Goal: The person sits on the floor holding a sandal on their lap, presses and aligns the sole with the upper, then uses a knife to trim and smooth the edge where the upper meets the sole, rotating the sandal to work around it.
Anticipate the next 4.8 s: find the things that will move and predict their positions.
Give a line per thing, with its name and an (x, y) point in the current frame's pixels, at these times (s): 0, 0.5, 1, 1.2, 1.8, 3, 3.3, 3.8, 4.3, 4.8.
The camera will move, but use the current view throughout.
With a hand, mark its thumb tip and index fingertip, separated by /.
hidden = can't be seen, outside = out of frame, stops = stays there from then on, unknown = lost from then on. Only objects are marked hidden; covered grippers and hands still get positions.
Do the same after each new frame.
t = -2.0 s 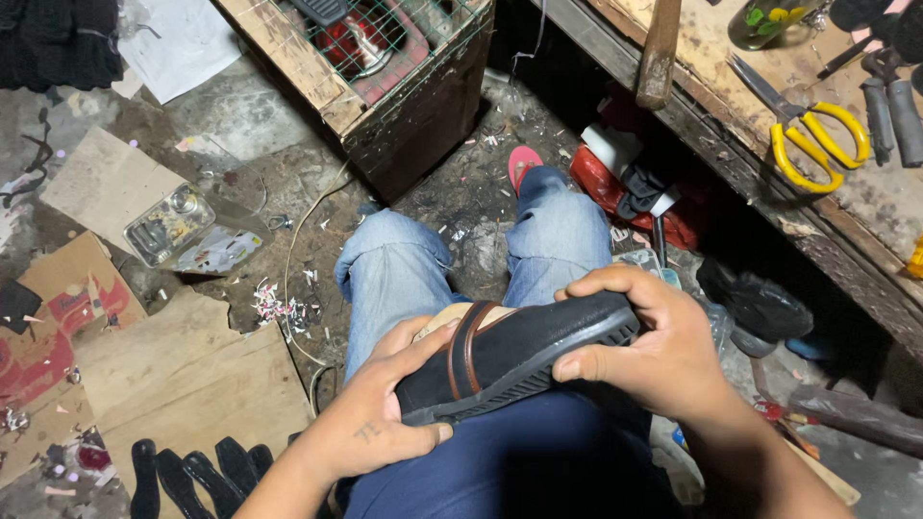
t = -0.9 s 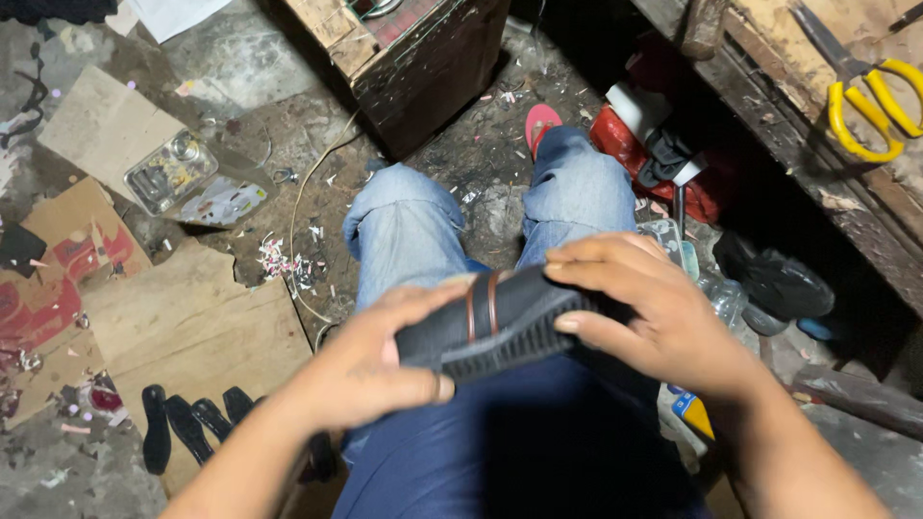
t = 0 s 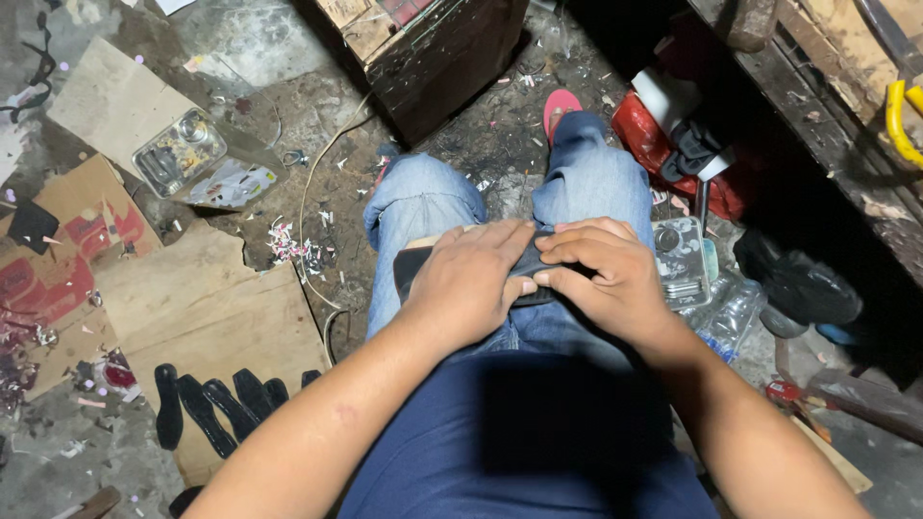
black shoe with brown strap: (525, 268) (535, 265) (508, 274) (540, 263) (526, 268) (494, 288) (496, 286) (514, 260) (514, 246) (516, 259)
left hand: (530, 291)/(527, 227) (529, 286)/(529, 232) (563, 309)/(554, 246) (567, 303)/(549, 253) (553, 309)/(544, 246) (523, 329)/(505, 252) (525, 322)/(511, 247) (458, 325)/(425, 246) (450, 274)/(415, 212) (463, 299)/(457, 247)
right hand: (544, 279)/(548, 259) (564, 276)/(570, 254) (563, 284)/(597, 243) (581, 283)/(594, 254) (571, 293)/(603, 249) (551, 321)/(576, 240) (554, 308)/(559, 256) (618, 230)/(613, 205) (622, 235)/(638, 208) (601, 279)/(612, 255)

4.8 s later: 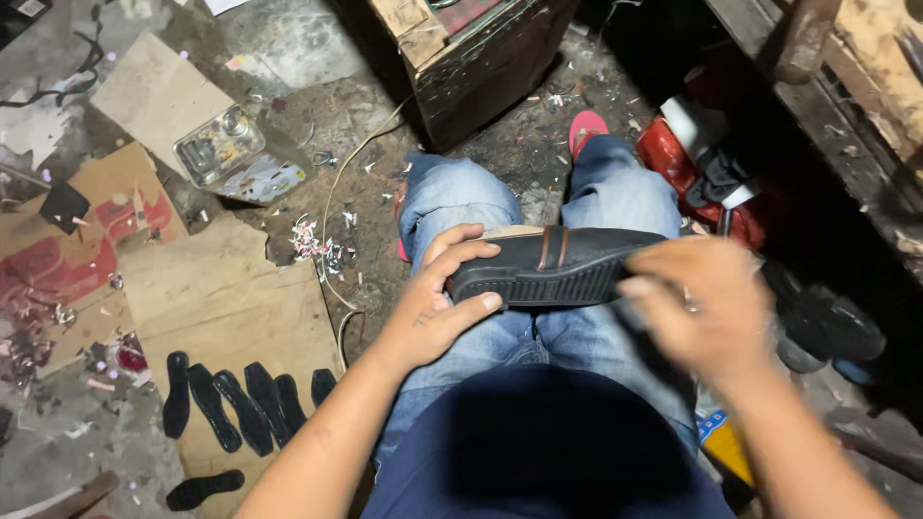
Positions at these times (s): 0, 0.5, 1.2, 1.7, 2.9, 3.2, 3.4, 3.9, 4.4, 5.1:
black shoe with brown strap: (551, 268) (556, 261) (554, 254) (556, 256) (544, 259) (544, 253) (551, 240) (561, 215) (558, 218) (485, 232)
left hand: (495, 304)/(493, 253) (491, 310)/(489, 259) (494, 299)/(485, 230) (497, 303)/(492, 248) (492, 288)/(478, 251) (492, 270)/(485, 242) (489, 231)/(488, 218) (500, 158)/(502, 191) (493, 177)/(499, 202) (511, 266)/(487, 147)
right hand: (635, 294)/(647, 271) (502, 309)/(506, 281) (505, 295)/(502, 254) (503, 297)/(496, 277) (511, 281)/(529, 251) (523, 271)/(541, 234) (531, 249)/(551, 207) (873, 153)/outside (627, 154)/(651, 106) (528, 337)/(526, 268)

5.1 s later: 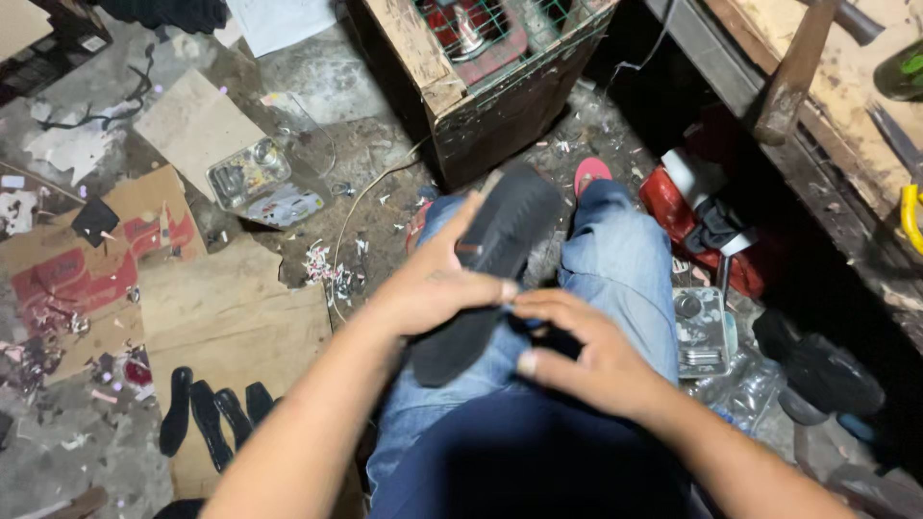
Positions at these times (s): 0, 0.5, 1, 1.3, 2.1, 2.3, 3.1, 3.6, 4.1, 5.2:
black shoe with brown strap: (490, 264) (489, 295) (496, 285) (504, 279) (542, 281) (567, 277) (560, 261) stops
wooden-handled cobbler's hammer: (808, 43) (808, 43) (808, 43) (808, 43) (808, 43) (808, 43) (675, 216) (583, 287) (735, 281) (736, 320)
left hand: (512, 296)/(495, 187) (504, 342)/(480, 242) (499, 346)/(481, 243) (496, 342)/(474, 246) (493, 251)/(466, 209) (524, 279)/(501, 248) (505, 244)/(502, 232) (504, 242)/(496, 229) (503, 242)/(496, 230) (506, 278)/(501, 216)
right hand: (526, 365)/(527, 300) (523, 305)/(536, 252) (523, 312)/(525, 283) (524, 306)/(532, 246) (606, 343)/(560, 240) (598, 276)/(595, 197) (674, 270)/(664, 246) (608, 349)/(631, 338) (676, 370)/(689, 357) (696, 377)/(705, 368)

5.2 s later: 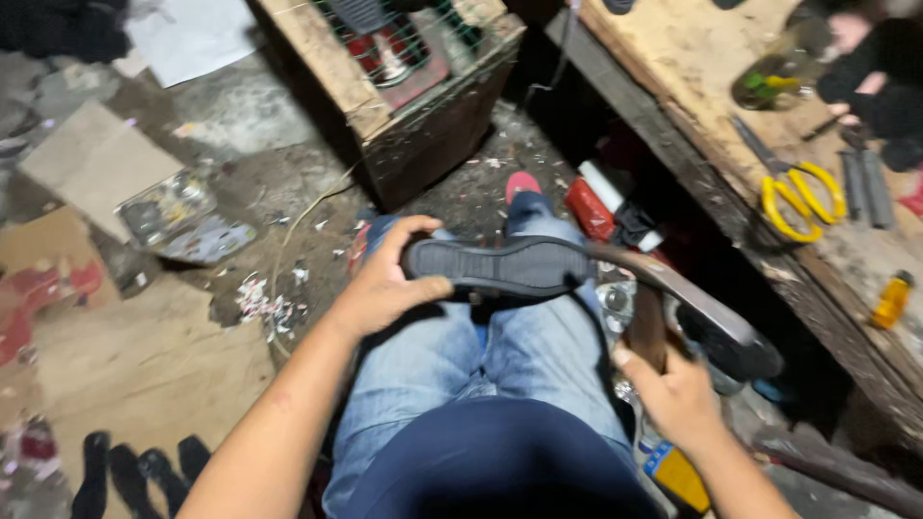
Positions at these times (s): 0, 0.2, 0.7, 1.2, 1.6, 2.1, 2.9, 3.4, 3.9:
black shoe with brown strap: (498, 268) (498, 267) (498, 265) (440, 319) (446, 321) (438, 314) (449, 317) (440, 308) (450, 304)
wooden-handled cobbler's hammer: (652, 303) (740, 268) (684, 290) (520, 299) (513, 295) (529, 298) (520, 316) (461, 238) (509, 244)
left hand: (447, 287)/(437, 230) (452, 294)/(443, 237) (458, 298)/(444, 238) (417, 236)/(424, 222) (425, 240)/(430, 226) (434, 233)/(433, 236) (425, 209)/(438, 231) (420, 214)/(435, 231) (440, 201)/(444, 234)
right hand: (628, 361)/(636, 352) (672, 338)/(675, 336) (646, 332)/(650, 307) (521, 304)/(524, 316) (512, 299)/(517, 306) (508, 318)/(529, 319) (495, 323)/(518, 315) (459, 277)/(480, 273) (499, 261)/(519, 270)

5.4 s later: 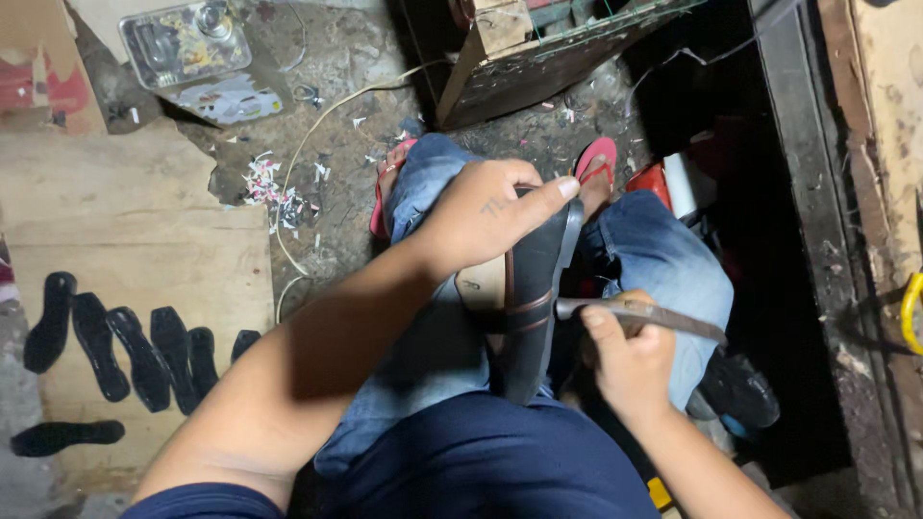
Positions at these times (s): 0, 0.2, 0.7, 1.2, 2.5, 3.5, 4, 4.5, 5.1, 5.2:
black shoe with brown strap: (526, 296) (522, 300) (523, 292) (529, 292) (513, 364) (480, 208) (493, 204) (478, 209) (464, 195) (467, 205)
wooden-handled cobbler's hammer: (632, 316) (654, 318) (650, 262) (650, 211) (677, 393) (604, 346) (603, 306) (579, 264) (600, 256) (595, 285)
left hand: (568, 190)/(542, 207) (557, 177)/(538, 208) (551, 172)/(533, 206) (558, 182)/(532, 212) (527, 473)/(527, 391) (490, 287)/(474, 213) (492, 272)/(486, 203) (481, 265)/(485, 209) (481, 259)/(475, 199) (486, 277)/(474, 211)
right hand: (589, 308)/(599, 321) (596, 318)/(615, 328) (582, 257)/(630, 273) (601, 208)/(622, 229) (609, 407)/(639, 398) (538, 348)/(577, 356) (538, 306)/(577, 317) (550, 250)/(564, 273) (541, 242)/(562, 252) (538, 293)/(557, 263)

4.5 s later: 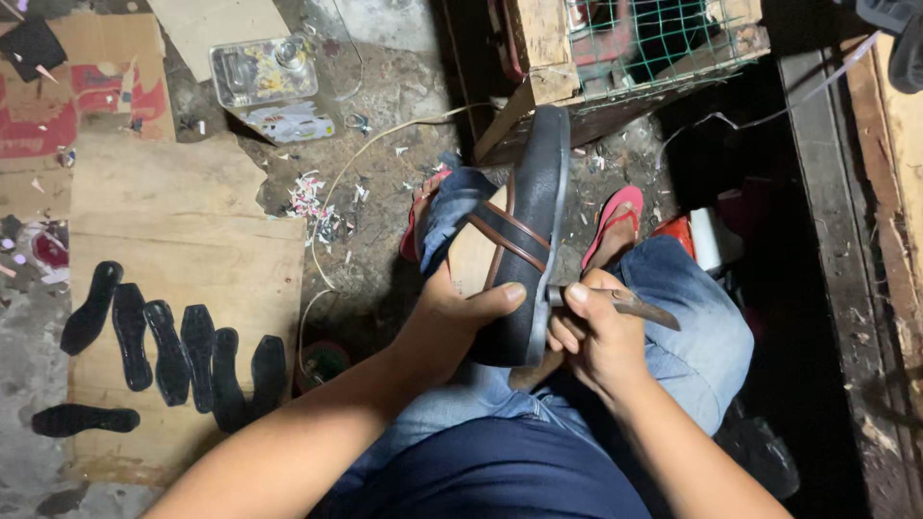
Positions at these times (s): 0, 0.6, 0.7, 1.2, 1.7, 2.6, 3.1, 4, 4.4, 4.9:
black shoe with brown strap: (516, 242) (505, 228) (506, 237) (508, 332) (504, 330) (514, 329) (520, 324) (519, 327) (515, 323) (529, 329)
wooden-handled cobbler's hammer: (606, 304) (626, 299) (621, 326) (622, 428) (616, 357) (630, 371) (635, 357) (628, 340) (630, 311) (678, 278)
left hand: (515, 295)/(522, 243) (515, 288)/(513, 232) (519, 306)/(512, 244) (493, 202)/(507, 218) (522, 222)/(526, 226) (538, 222)/(539, 228) (555, 223)/(550, 227) (531, 204)/(538, 220) (536, 202)/(542, 216) (564, 221)/(552, 230)
right hand: (579, 288)/(590, 311) (571, 279)/(589, 291) (564, 327)/(584, 300) (568, 426)/(588, 406) (565, 372)/(576, 374) (578, 385)/(594, 385) (582, 375)/(600, 374) (582, 339)/(602, 336) (568, 306)/(602, 307) (595, 289)/(624, 292)

